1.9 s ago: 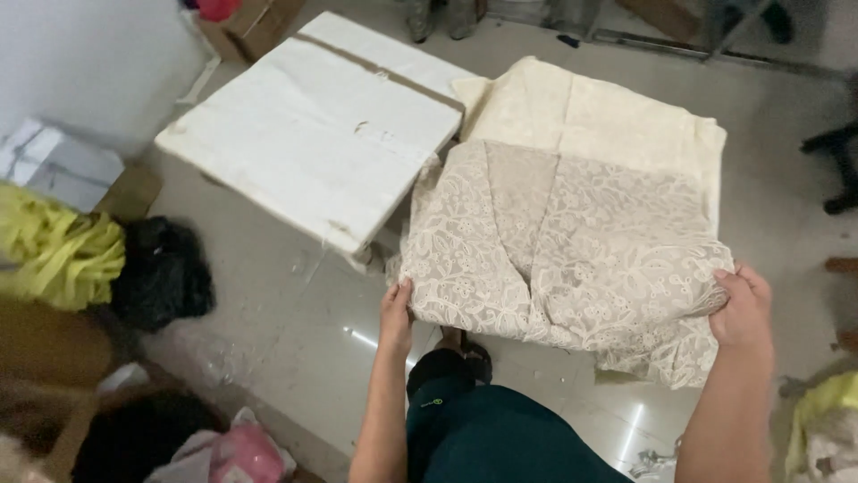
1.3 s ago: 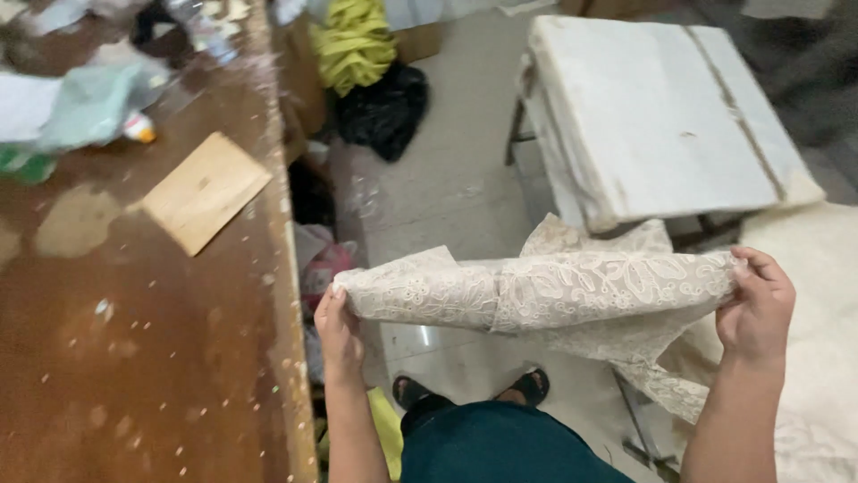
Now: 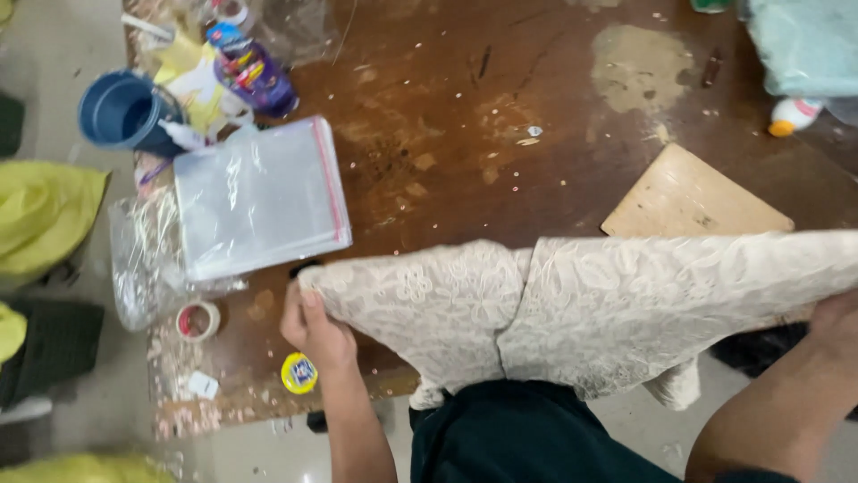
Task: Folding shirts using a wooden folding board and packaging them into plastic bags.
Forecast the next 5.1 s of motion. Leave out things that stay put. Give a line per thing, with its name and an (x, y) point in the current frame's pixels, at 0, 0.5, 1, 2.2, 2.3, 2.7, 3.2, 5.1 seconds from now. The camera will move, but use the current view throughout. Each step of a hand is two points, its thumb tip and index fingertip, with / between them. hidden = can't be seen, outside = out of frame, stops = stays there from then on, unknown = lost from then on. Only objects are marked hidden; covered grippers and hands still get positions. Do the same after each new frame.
beige floral lace shirt: (563, 309) (522, 52) (565, 97) (517, 216) (514, 217) (513, 224) (500, 222) (515, 215)
left hand: (311, 284)/(315, 276) outside/(134, 26) (349, 215)/(346, 201) (423, 329)/(426, 325) (423, 330)/(427, 329) (429, 347)/(431, 346) (432, 340)/(419, 315) (543, 289)/(544, 266)

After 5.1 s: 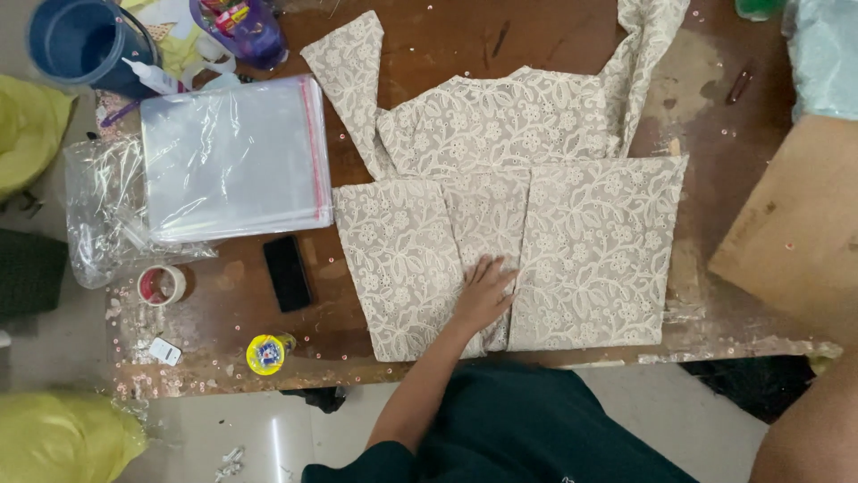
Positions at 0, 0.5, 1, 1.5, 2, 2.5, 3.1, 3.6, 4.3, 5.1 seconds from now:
beige floral lace shirt: (509, 208) (509, 208) (509, 208) (509, 208) (486, 256) (508, 227) (487, 203) (530, 210) (553, 234) (547, 227)
wooden folding board: hidden (503, 171) (484, 116) (498, 99) stops
left hand: (513, 294)/(519, 271) (449, 227)/(437, 213) (442, 201)/(431, 182) (394, 302)/(385, 287) (376, 326)/(367, 304) (493, 314)/(505, 300) (395, 314)/(371, 290) (488, 327)/(493, 284) (492, 346)/(505, 332) (461, 359)/(465, 342)

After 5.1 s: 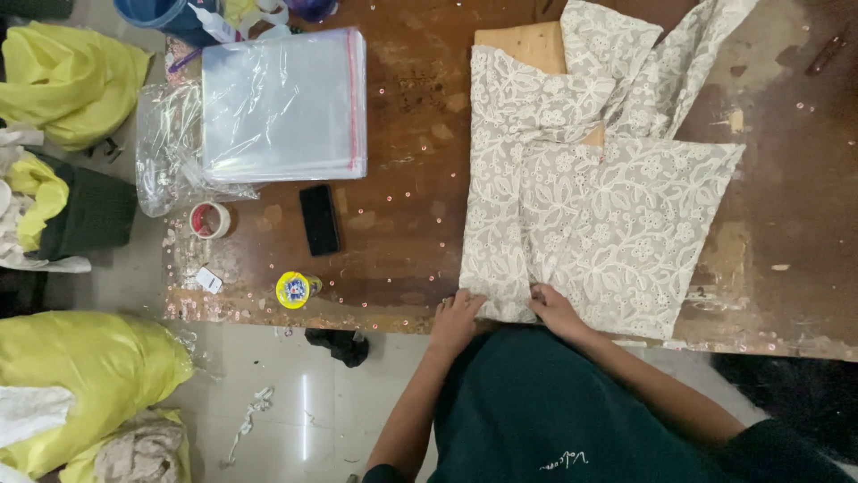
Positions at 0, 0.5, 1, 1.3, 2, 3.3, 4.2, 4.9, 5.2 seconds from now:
beige floral lace shirt: (579, 188) (579, 182) (580, 173) (583, 180) (583, 202) (589, 209) (554, 202) (560, 183) (555, 180)
left hand: (476, 317)/(482, 299) (521, 272)/(520, 243) (521, 266)/(520, 236) (520, 269)/(518, 240) (501, 290)/(504, 266) (498, 279)/(498, 255) (472, 263)/(487, 253) (556, 264)/(559, 259) (573, 277)/(561, 266)
right hand: (523, 299)/(528, 292) (614, 138)/(614, 137) (630, 72)/(633, 68) (636, 211)/(659, 189) (636, 259)/(646, 270) (717, 234)/(721, 234) (477, 267)/(475, 231) (544, 288)/(538, 281) (674, 141)/(672, 141)

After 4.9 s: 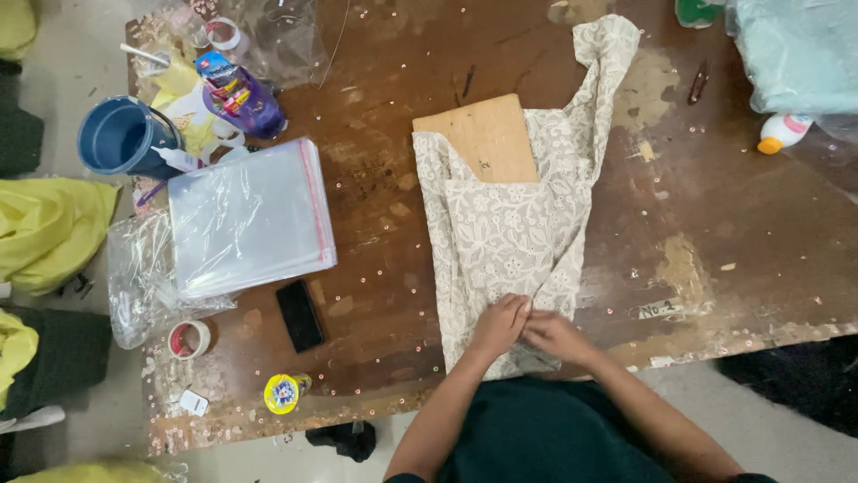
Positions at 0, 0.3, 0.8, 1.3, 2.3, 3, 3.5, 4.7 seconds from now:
beige floral lace shirt: (512, 235) (508, 233) (479, 248) (465, 260) (468, 258) (466, 254) (465, 249) (454, 240)
left hand: (528, 309)/(530, 303) (547, 318)/(534, 309) (506, 356)/(500, 368) (500, 374)/(487, 383) (475, 334)/(451, 309) (474, 332)/(450, 307) (506, 327)/(505, 305) (371, 225)/(366, 225)
right hand: (525, 334)/(518, 328) (598, 179)/(598, 179) (438, 264)/(435, 227) (497, 342)/(498, 308) (508, 370)/(495, 349) (506, 371)/(487, 357) (507, 351)/(497, 336) (462, 270)/(462, 246)

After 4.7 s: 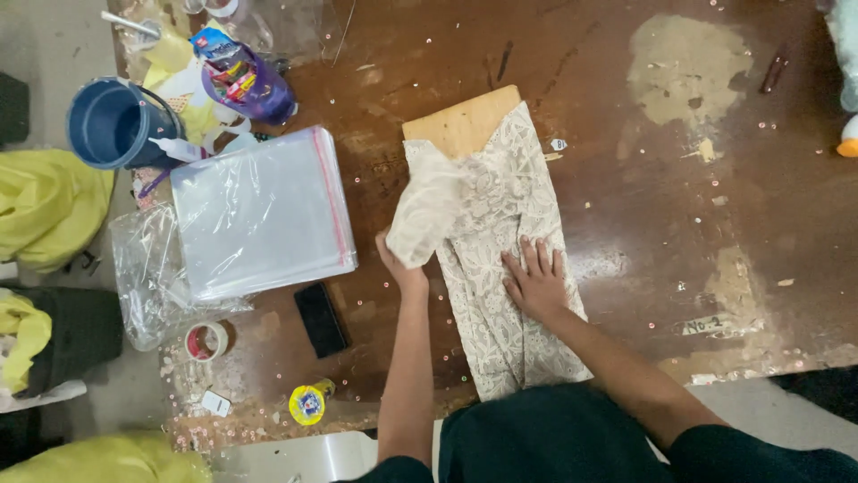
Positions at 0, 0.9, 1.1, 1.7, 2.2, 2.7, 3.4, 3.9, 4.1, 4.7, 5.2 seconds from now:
beige floral lace shirt: (496, 248) (489, 234) (490, 223) (496, 230) (494, 256) (494, 256) (469, 180) (465, 194) (473, 216) (496, 308) (504, 300)
wooden folding board: (461, 123) (461, 123) (461, 123) (461, 123) (461, 123) (461, 123) (461, 123) (442, 133) (471, 159) (528, 366) (541, 350)
left hand: (407, 234)/(400, 232) (508, 214)/(498, 211) (555, 197)/(567, 168) (493, 206)/(481, 181) (491, 340)/(479, 311) (441, 336)/(453, 310) (419, 231)/(419, 242) (424, 222)/(411, 216) (419, 260)/(406, 252) (454, 351)/(436, 341) (469, 357)/(457, 341)
right hand: (503, 281)/(503, 253) (487, 240)/(485, 201) (493, 236)/(494, 208) (496, 237)/(498, 222) (535, 347)/(532, 317) (572, 285)/(553, 249) (526, 189)/(534, 202) (495, 188)/(522, 181) (519, 231)/(526, 202) (530, 317)/(519, 292) (580, 305)/(581, 303)

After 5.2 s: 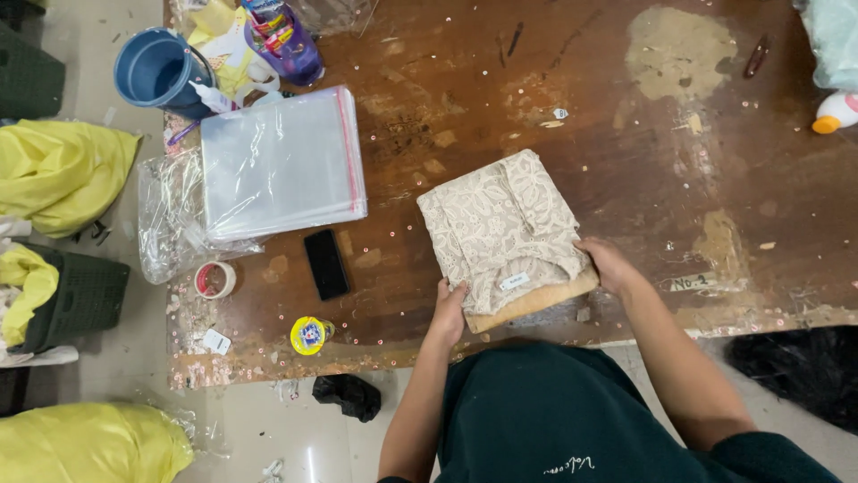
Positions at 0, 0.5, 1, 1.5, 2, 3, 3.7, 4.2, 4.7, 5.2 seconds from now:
beige floral lace shirt: (501, 231) (518, 232) (527, 222) (518, 252) (540, 273) (504, 229) (547, 251) (593, 278) (589, 279) (557, 274)
wooden folding board: (534, 301) (566, 294) (687, 303) (700, 218) stops
clear plastic bag: hidden hidden hidden hidden hidden (274, 152) (438, 209) (472, 221) (473, 215) (482, 201)
left hand: (466, 282)/(456, 275) (488, 292)/(472, 292) (512, 287)/(492, 281) (476, 280)/(455, 287) (507, 288)/(473, 271) (342, 188)/(333, 186) (474, 270)/(470, 269) (533, 278)/(533, 253) (521, 227)/(536, 217) (537, 247)/(554, 242)
right hand: (572, 246)/(573, 247) (560, 303)/(562, 301) (748, 354)/(750, 351) (570, 219)/(580, 201) (561, 249)/(575, 228) (492, 227)/(525, 212) (541, 242)/(574, 229) (585, 267)/(616, 255) (575, 269)/(603, 251) (539, 270)/(552, 255)

